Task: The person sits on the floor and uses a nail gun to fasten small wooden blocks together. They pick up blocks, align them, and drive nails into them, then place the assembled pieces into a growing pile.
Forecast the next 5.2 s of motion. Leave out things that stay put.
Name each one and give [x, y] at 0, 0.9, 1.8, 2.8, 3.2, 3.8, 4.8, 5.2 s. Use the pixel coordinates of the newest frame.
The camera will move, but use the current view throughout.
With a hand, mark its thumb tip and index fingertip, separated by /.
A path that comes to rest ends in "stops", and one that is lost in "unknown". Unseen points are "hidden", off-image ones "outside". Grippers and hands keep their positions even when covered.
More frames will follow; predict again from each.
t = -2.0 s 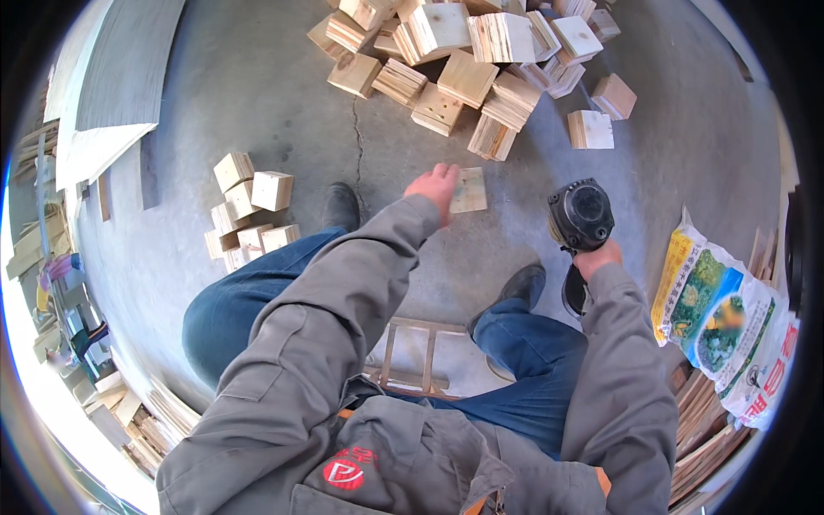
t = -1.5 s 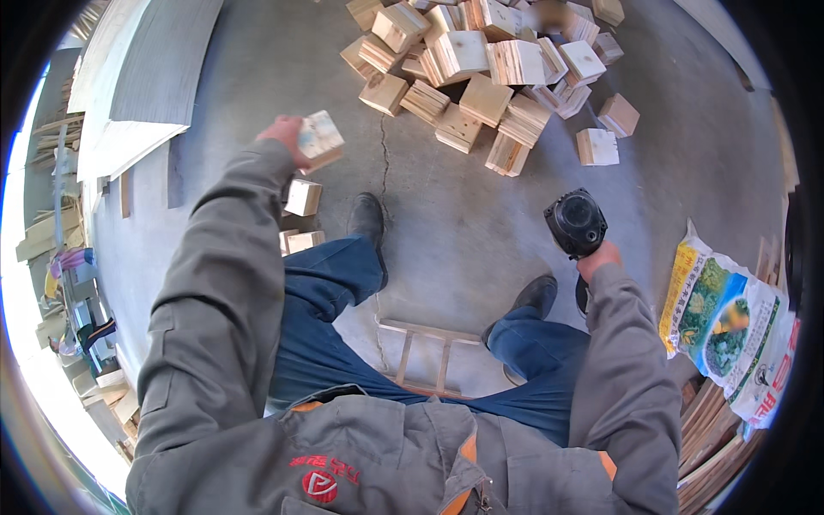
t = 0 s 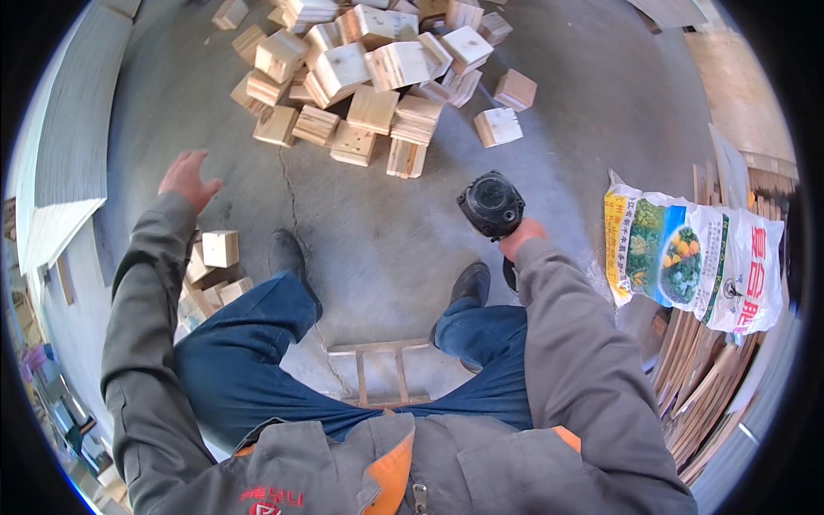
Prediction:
plywood block: [372, 109] [370, 106] [398, 218] [429, 218] stops
left hand: [215, 183]/[205, 153] [385, 132]/[346, 102] [385, 226]/[378, 206] [414, 249]/[395, 205] [382, 271]/[367, 252] [286, 220]/[275, 171] [315, 225]/[309, 169] [308, 230]/[306, 176]
right hand: [508, 238]/[509, 233] [510, 243]/[508, 237] [511, 235]/[512, 232] [512, 234]/[515, 233] [510, 236]/[513, 234] [512, 250]/[515, 245] [493, 266]/[489, 227] [496, 259]/[495, 220]

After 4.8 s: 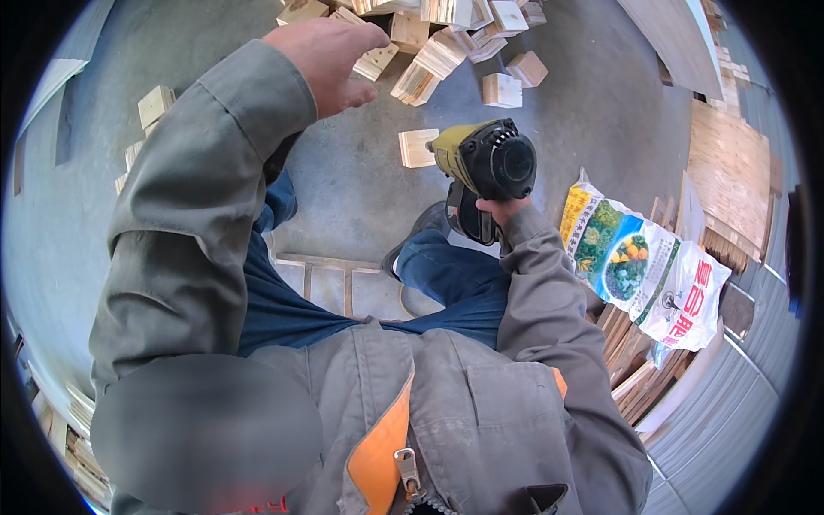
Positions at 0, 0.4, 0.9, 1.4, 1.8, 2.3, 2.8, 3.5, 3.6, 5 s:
plywood block: [417, 148] [417, 148] [417, 148] [417, 148] [429, 148] [420, 131] [420, 128] [421, 138] [421, 139] [438, 138]
left hand: [364, 87]/[380, 39] [352, 92]/[371, 45] [343, 102]/[353, 64] [387, 160]/[394, 133] [416, 172]/[428, 140] [404, 139]/[408, 119] [401, 154]/[411, 112] [399, 134]/[383, 130] [400, 135]/[387, 133] [349, 61]/[360, 30]
right hand: [472, 205]/[478, 170] [478, 199]/[486, 164] [487, 209]/[491, 204] [491, 199]/[493, 199] [492, 198]/[492, 199] [495, 202]/[493, 200] [496, 202]/[495, 200] [497, 198]/[496, 199] [497, 198]/[496, 198] [491, 208]/[493, 207]

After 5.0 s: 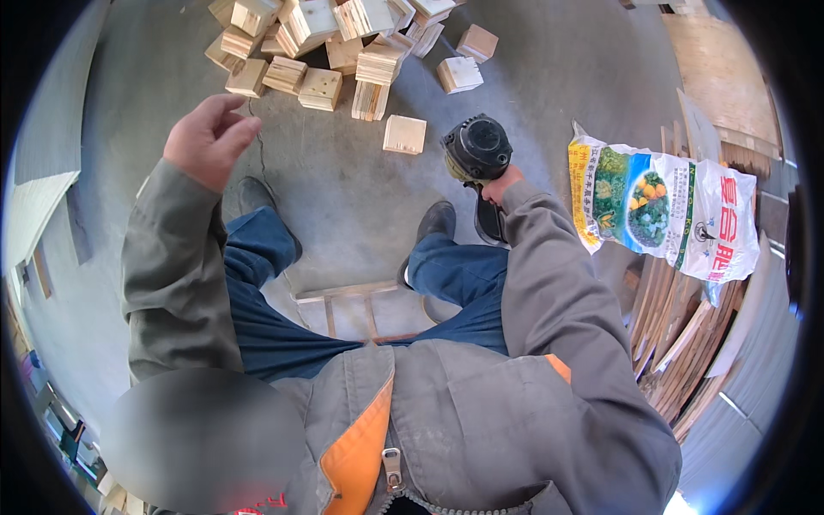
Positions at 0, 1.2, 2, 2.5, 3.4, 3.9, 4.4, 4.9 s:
black and yellow nail gun: [476, 153] [454, 115] [486, 171] [470, 163] [486, 171] [492, 164] stops
plywood block: [404, 134] [404, 134] [404, 134] [404, 134] [409, 150] [279, 148] [146, 181] [162, 224]
left hand: [254, 118]/[257, 86] [256, 127]/[248, 89] [288, 142]/[281, 110] [361, 179]/[359, 144] [410, 176]/[389, 133] [280, 178]/[265, 141] [153, 196]/[134, 175] [156, 248]/[127, 229]
right hand: [482, 193]/[485, 191] [450, 155]/[447, 147] [490, 205]/[491, 201] [485, 193]/[488, 192] [495, 198]/[495, 196] [495, 197]/[498, 197] [497, 192]/[500, 190] [502, 194]/[502, 192]

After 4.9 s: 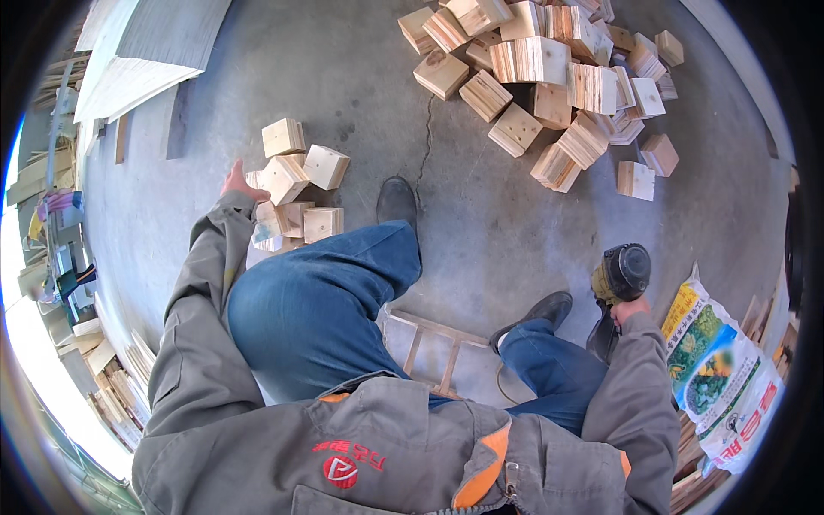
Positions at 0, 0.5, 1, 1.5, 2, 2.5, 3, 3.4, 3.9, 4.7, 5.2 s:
plywood block: [583, 139] [583, 139] [583, 139] [588, 133] [585, 143] [578, 216] [566, 231] stops
left hand: [264, 192]/[237, 157] [323, 110]/[321, 71] [552, 163]/[531, 108] [589, 154]/[558, 105] [569, 129]/[559, 137] [559, 205]/[556, 203] [535, 247]/[534, 207] [519, 254]/[508, 226] [523, 191]/[516, 161] [507, 225]/[532, 177] [501, 225]/[524, 177]
right hand: [615, 312]/[617, 310] [609, 309]/[612, 306] [609, 303]/[612, 302] [609, 302]/[611, 304] [611, 304]/[612, 303] [613, 305]/[613, 302] [613, 308]/[614, 305] [611, 310]/[613, 309] [601, 309]/[602, 308] [609, 317]/[615, 294] [601, 305]/[609, 269]

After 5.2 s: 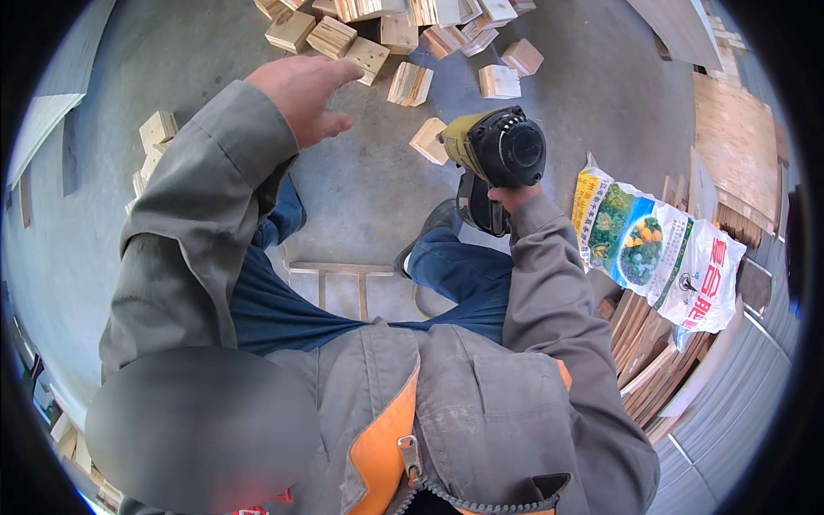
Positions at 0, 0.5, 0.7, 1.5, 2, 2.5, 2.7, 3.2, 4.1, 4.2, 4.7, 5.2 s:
black and yellow nail gun: [496, 153] [504, 143] [516, 160] [492, 173] [498, 176] [496, 179] [495, 175] stops
plywood block: [430, 140] [430, 140] [430, 140] [430, 140] [438, 139] [436, 142] [427, 146] [408, 132] [402, 132] [405, 135] [414, 131] [420, 147]
left hand: [338, 115]/[352, 70] [341, 121]/[353, 75] [341, 122]/[354, 76] [349, 154]/[361, 124] [417, 156]/[438, 125] [415, 151]/[433, 120] [417, 146]/[411, 126] [388, 113]/[388, 132] [393, 132]/[388, 137] [394, 135]/[389, 141] [400, 157]/[398, 109] [398, 165]/[413, 127]
right hand: [490, 195]/[487, 160] [488, 181]/[494, 152] [504, 195]/[507, 174] [498, 207]/[499, 202] [504, 205]/[502, 203] [504, 209]/[502, 204] [503, 205]/[502, 202] stops

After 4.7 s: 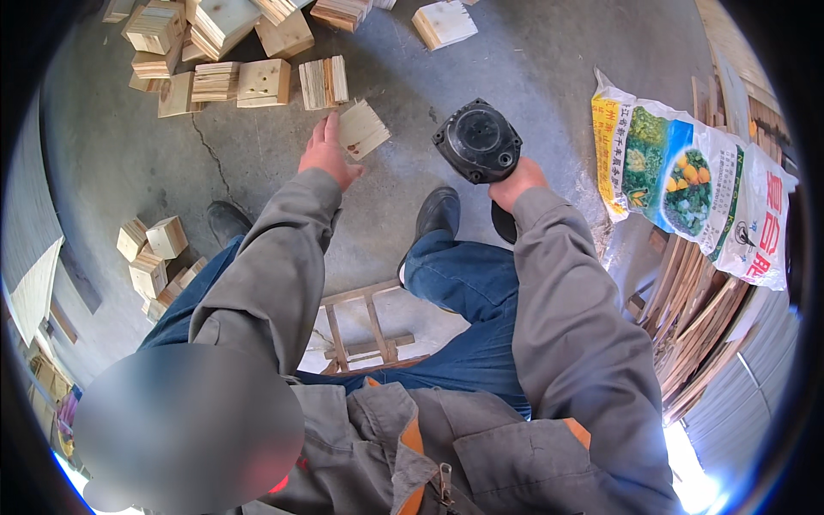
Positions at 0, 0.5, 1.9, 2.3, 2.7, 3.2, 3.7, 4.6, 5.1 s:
black and yellow nail gun: [478, 143] [477, 140] [472, 148] [490, 148] [449, 140] [443, 130] [493, 131] [461, 143] [451, 159]
plywood block: [360, 130] [374, 146] [355, 153] stops
left hand: [357, 166]/[331, 114] [358, 176]/[357, 125] [239, 225]/[216, 149] [205, 216]/[178, 153] [186, 232]/[155, 172] [182, 252]/[146, 197] [191, 251]/[160, 193] [260, 235]/[247, 188] [358, 188]/[323, 133]
right hand: [499, 180]/[500, 176] [498, 179]/[501, 174] [494, 188]/[496, 178] [495, 194]/[492, 169] [452, 200]/[446, 142] [442, 181]/[432, 141] [494, 173]/[496, 164] [485, 180]/[488, 172] [481, 193]/[481, 178]

